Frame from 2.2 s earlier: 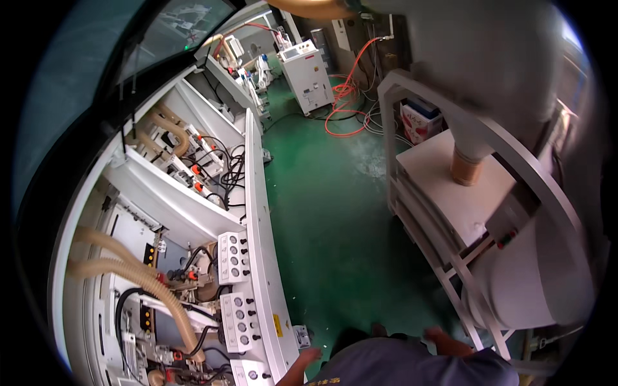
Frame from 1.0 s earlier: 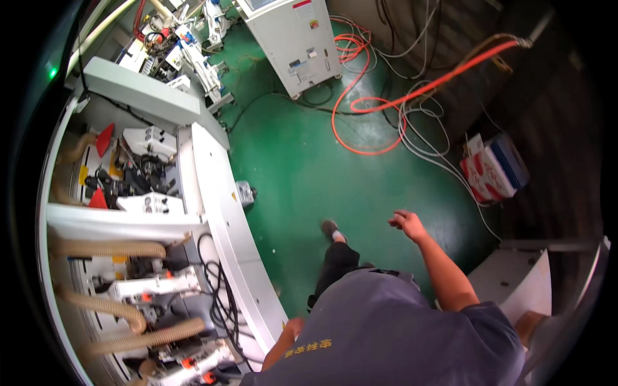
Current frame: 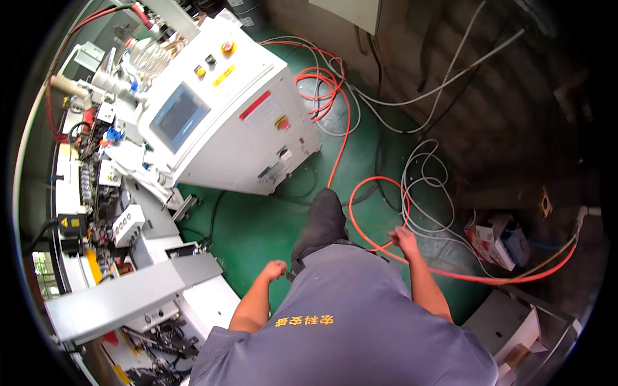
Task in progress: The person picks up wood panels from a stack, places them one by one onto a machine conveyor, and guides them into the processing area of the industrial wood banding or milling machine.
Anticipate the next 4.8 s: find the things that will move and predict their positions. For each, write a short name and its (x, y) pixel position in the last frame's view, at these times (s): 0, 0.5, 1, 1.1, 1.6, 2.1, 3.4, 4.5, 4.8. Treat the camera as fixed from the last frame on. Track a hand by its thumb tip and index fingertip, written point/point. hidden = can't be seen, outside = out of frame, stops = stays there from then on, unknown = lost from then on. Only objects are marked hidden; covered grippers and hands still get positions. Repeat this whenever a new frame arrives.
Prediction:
left hand: (287, 266)/(289, 268) (299, 178)/(303, 178) (317, 171)/(321, 172) (314, 158)/(318, 160) (284, 95)/(288, 97) (227, 54)/(230, 56) (193, 25)/(196, 26) (177, 17)/(178, 17) (168, 21)/(170, 21)
right hand: (398, 230)/(394, 233) (368, 111)/(372, 114) (328, 76)/(332, 79) (314, 68)/(318, 70) (288, 37)/(292, 38) (264, 20)/(270, 21) (235, 1)/outside (190, 6)/(191, 7) (166, 22)/(167, 22)

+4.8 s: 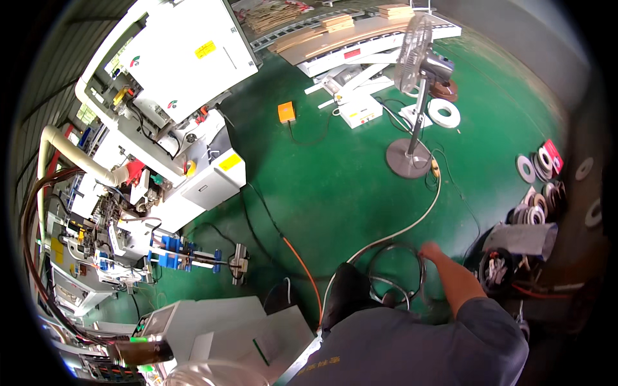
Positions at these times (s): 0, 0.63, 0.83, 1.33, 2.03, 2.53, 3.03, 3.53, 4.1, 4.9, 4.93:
left hand: (313, 322)/(315, 323) (304, 187)/(307, 187) (299, 162)/(302, 163) (301, 182)/(304, 184) (299, 118)/(301, 119) (296, 102)/(298, 104) (296, 97)/(297, 99) (290, 72)/(292, 76) (281, 58)/(287, 58) (298, 77)/(307, 74) (295, 77)/(303, 74)
right hand: (418, 255)/(423, 254) (397, 210)/(400, 212) (376, 168)/(378, 172) (325, 98)/(327, 95) (317, 78)/(312, 76) (308, 59)/(305, 62) (286, 48)/(283, 51) (260, 60)/(259, 64) (224, 81)/(221, 86) (275, 63)/(280, 63) (278, 63)/(283, 63)

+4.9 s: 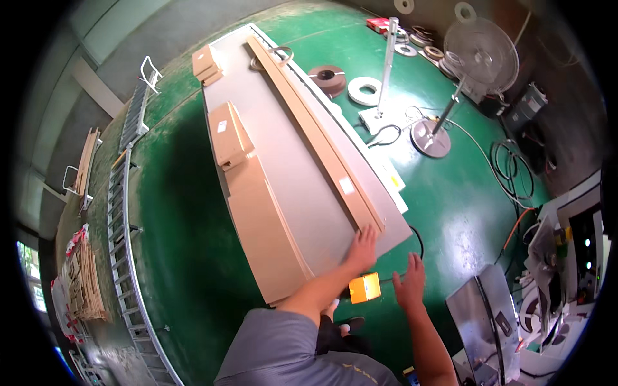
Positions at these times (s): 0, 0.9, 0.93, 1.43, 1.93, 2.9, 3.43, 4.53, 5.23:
long narrow wood board: (309, 127) (323, 135) (327, 134) (494, 78) (541, 306) (436, 300) (437, 258) (466, 300) (482, 330)
left hand: (373, 255)/(374, 235) (346, 191)/(348, 184) (350, 192)/(352, 183) (467, 179)/(471, 150) (475, 239)/(508, 243) (378, 150)/(387, 154) (366, 139)/(373, 146) (438, 237)/(423, 251) (457, 281)/(450, 285)
right hand: (393, 277)/(412, 256) (383, 317)/(414, 292) (386, 319)/(418, 295) unknown

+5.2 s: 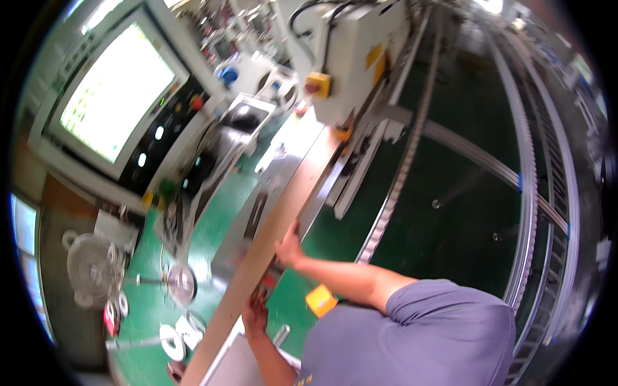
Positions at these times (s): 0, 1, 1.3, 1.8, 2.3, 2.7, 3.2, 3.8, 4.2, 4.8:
long narrow wood board: (288, 207) (308, 177) (312, 174) (296, 196) (289, 203) (293, 194) (310, 165) (330, 145) hidden hidden
left hand: (247, 293)/(257, 288) (246, 294)/(255, 289) (247, 293)/(256, 289) (248, 295)/(258, 290) (251, 296)/(260, 290) (253, 295)/(262, 290) (254, 296)/(260, 290) (307, 338)/(305, 334) outside outside
right hand: (277, 241)/(298, 221) (278, 242)/(299, 223) (279, 241)/(300, 223) (281, 241)/(301, 221) (281, 241)/(302, 221) (282, 239)/(303, 219) (306, 192)/(327, 176) (270, 217)/(257, 204) (261, 242)/(247, 224) (307, 377)/(305, 367)

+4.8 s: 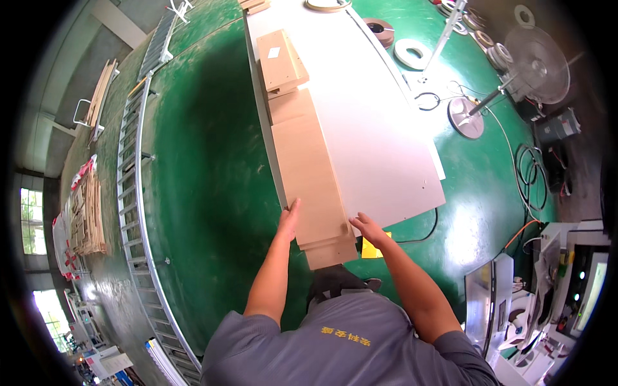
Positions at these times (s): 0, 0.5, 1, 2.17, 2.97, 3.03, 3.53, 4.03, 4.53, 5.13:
stack of wide wood panels: (309, 179) (361, 165) (400, 152) stops
drilled wood panel with label: hidden (309, 170) (309, 170) (444, 248) (478, 317) (478, 317) (479, 337) (471, 347) (473, 362) hidden
drilled wood panel with label: hidden hidden hidden (345, 191) (345, 191) (345, 191) (345, 191) (345, 191) (345, 191) (334, 198)
left hand: (298, 200)/(298, 202) (357, 200)/(353, 210) (376, 176)/(358, 162) (397, 176)/(403, 174) (457, 236)/(462, 226) (460, 245)/(468, 235) (469, 282)/(474, 277) (466, 326)/(471, 320) (312, 176)/(288, 169) (306, 199)/(304, 196)
right hand: (351, 219)/(357, 216) (392, 221)/(401, 219) (434, 185)/(439, 185) (466, 324)/(465, 314) (466, 317)/(459, 331) (467, 317)/(458, 333) (464, 334)/(457, 348) (462, 360)/(459, 361) (462, 352)/(460, 351) (417, 288)/(421, 276)

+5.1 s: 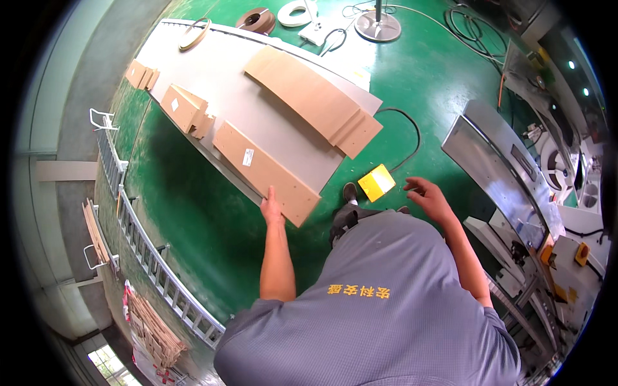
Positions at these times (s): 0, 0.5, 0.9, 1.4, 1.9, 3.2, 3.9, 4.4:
drilled wood panel with label: (263, 171) (383, 109) (471, 166) (513, 193) (524, 203) (540, 237) hidden hidden
drilled wood panel with label: hidden (265, 168) (265, 168) (265, 168) hidden (260, 169) (212, 141) (379, 82)
left hand: (271, 187)/(272, 187) (372, 140)/(372, 140) (356, 108)/(364, 107) (422, 141)/(422, 126) (440, 163)/(445, 157) (281, 188)/(264, 206) (276, 172)/(293, 173) (350, 89)/(364, 104)
right hand: (410, 195)/(408, 181) (432, 210)/(428, 193) (492, 211)/(489, 207) (498, 194)/(502, 212) (489, 185)/(496, 205) (511, 186)/(512, 178) (372, 191)/(362, 166) (432, 176)/(440, 151)

